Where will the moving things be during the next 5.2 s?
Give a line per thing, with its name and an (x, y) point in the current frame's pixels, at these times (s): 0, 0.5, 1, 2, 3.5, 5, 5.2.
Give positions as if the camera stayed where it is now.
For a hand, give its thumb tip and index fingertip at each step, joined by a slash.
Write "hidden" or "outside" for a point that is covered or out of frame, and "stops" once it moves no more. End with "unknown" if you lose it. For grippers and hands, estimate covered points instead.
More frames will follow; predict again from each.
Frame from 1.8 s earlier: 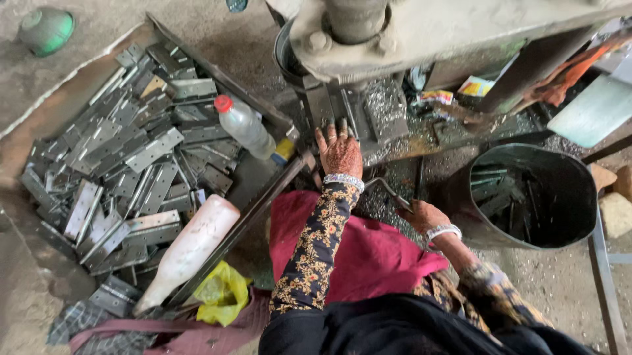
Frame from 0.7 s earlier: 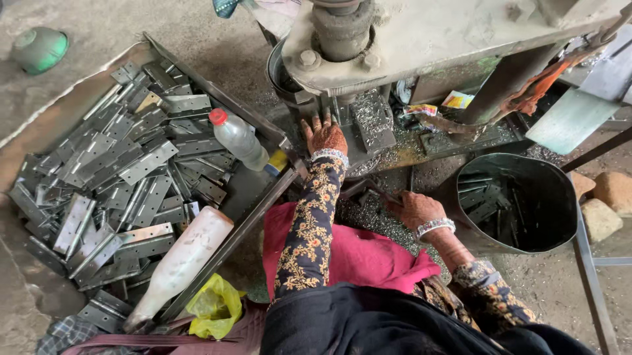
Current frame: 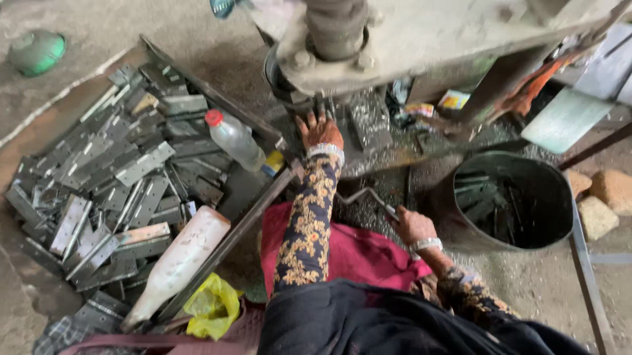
steel hinge: (350, 130) (350, 130) (353, 136) (331, 148) (327, 128) (328, 117) (328, 117)
left hand: (334, 129)/(329, 125) (352, 178)/(338, 160) (352, 146)/(344, 126) (352, 172)/(334, 160) (339, 160)/(334, 148) (290, 195)/(286, 189) (216, 183)/(209, 178)
right hand: (390, 219)/(401, 217) (383, 210)/(395, 193) (381, 212)/(394, 188) (378, 214)/(394, 198) (388, 221)/(399, 219) (395, 219)/(401, 207) (389, 193)/(392, 183)

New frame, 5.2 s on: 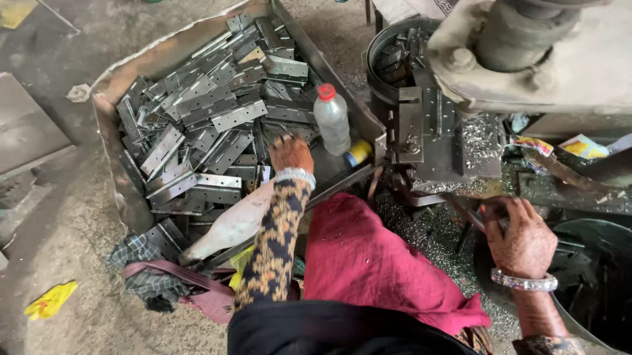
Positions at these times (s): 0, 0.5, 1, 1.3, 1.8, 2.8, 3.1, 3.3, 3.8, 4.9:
bent metal lever handle: (464, 210) (461, 201) (468, 206) (471, 204) (470, 206) (453, 212) (450, 212) (456, 204) (452, 215) (455, 218)
steel hinge: hidden hidden (302, 135) (406, 158) (435, 146) (436, 126) (437, 122) (438, 113) (433, 118) (440, 109)
steel hinge: hidden hidden hidden (448, 186) (515, 144) stops
left hand: (303, 145)/(297, 137) (300, 111)/(300, 110) (294, 128)/(295, 123) (398, 163)/(403, 146) (455, 181)/(437, 164) (443, 156)/(432, 143) (441, 157)/(434, 147) (441, 144)/(434, 134) (433, 139)/(426, 142) (435, 133)/(432, 120)
right hand: (489, 217)/(496, 208) (482, 202)/(496, 198) (483, 209)/(493, 200) (481, 213)/(495, 205) (474, 222)/(491, 212) (462, 233)/(475, 233) (454, 241)/(467, 245) (460, 232)/(477, 225) (461, 235)/(474, 235) (457, 246)/(470, 250)

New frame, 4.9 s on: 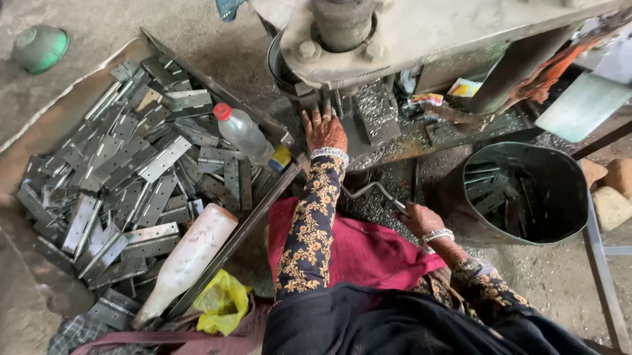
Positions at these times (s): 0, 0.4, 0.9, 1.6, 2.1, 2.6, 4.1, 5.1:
steel hinge: (357, 122) (357, 122) (357, 122) (352, 129) (351, 144) (340, 131) (341, 125) (335, 111)
left hand: (336, 125)/(331, 114) (346, 167)/(341, 150) (357, 161)/(336, 147) (343, 141)/(331, 126) (353, 159)/(343, 145) (354, 148)/(337, 136) (359, 149)/(339, 137) (343, 136)/(337, 133)
right hand: (394, 217)/(407, 216) (386, 205)/(403, 195) (383, 204)/(400, 196) (386, 205)/(401, 197) (385, 206)/(400, 196) (389, 208)/(402, 194) (394, 209)/(409, 209) (391, 214)/(405, 215)

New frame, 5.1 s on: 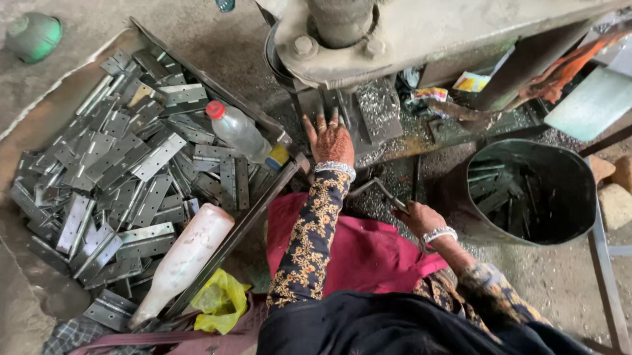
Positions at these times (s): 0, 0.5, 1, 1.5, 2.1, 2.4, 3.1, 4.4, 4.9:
steel hinge: hidden hidden (204, 194) (241, 178) (331, 129) (338, 124) (331, 115) (330, 103) hidden
steel hinge: hidden hidden hidden hidden hidden (355, 123) (355, 123) (355, 123) (355, 144)
left hand: (344, 133)/(339, 129) (347, 118)/(340, 104) (238, 196)/(215, 186) (235, 192)/(229, 183) (354, 159)/(336, 132) (364, 163)/(346, 147) (351, 142)/(336, 127) (336, 122)/(331, 109) (361, 150)/(357, 138)
right hand: (392, 212)/(407, 213) (400, 215)/(413, 211) (394, 189)/(405, 177) (396, 198)/(403, 180) (393, 194)/(404, 177) (389, 196)/(404, 181) (399, 208)/(410, 209) (394, 220)/(405, 215) (392, 191)/(399, 177)

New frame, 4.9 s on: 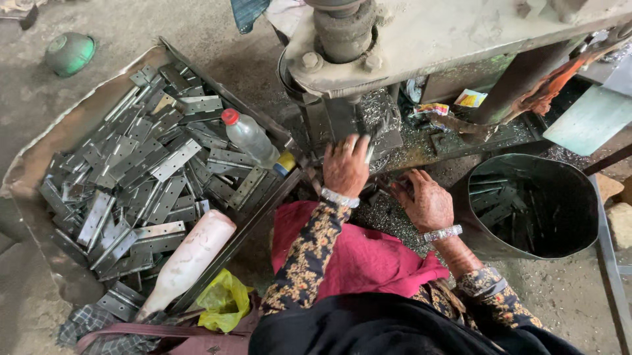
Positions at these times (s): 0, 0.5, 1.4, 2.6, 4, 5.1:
bent metal lever handle: (383, 185) (385, 185) (391, 198) (392, 196) stops
steel hinge: (361, 146) (351, 146) (343, 121) (341, 103) hidden hidden
steel hinge: (247, 187) (247, 187) (247, 187) (247, 187) (343, 126) (336, 112)
left hand: (368, 152)/(363, 140) (370, 172)/(350, 158) (362, 148)/(345, 129) (345, 136)/(339, 125) (365, 152)/(352, 142) (356, 143)/(347, 130)
right hand: (397, 190)/(404, 178) (397, 194)/(408, 179) (400, 217)/(411, 213) (403, 217)/(416, 211) (400, 207)/(411, 191) (400, 213)/(410, 207)

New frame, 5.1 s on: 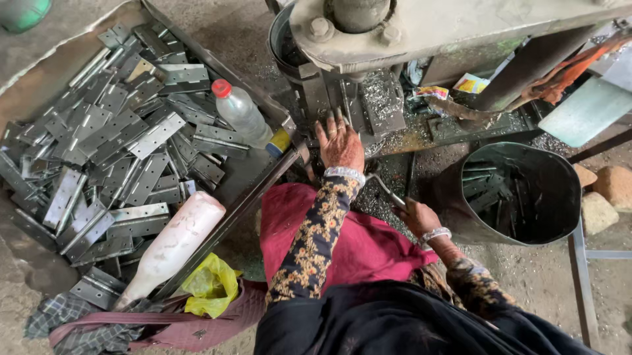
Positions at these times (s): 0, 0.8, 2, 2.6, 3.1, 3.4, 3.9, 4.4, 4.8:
steel hinge: (361, 108) (361, 108) (353, 133) (347, 118) (346, 107) (345, 101) (340, 99) (335, 88) (338, 89)
left hand: (356, 135)/(347, 121) (343, 118)/(341, 114) (364, 155)/(351, 147) (362, 145)/(351, 135) (360, 140)/(350, 131) (355, 129)/(350, 120) (346, 117)/(341, 111) (342, 117)/(338, 99) (344, 122)/(339, 109)
right hand: (394, 208)/(404, 202) (398, 206)/(411, 202) (390, 209)/(407, 188) (394, 213)/(409, 216) (394, 214)/(408, 216) (395, 211)/(405, 201) (393, 209)/(407, 206) (392, 203)/(409, 204) (396, 204)/(413, 205)

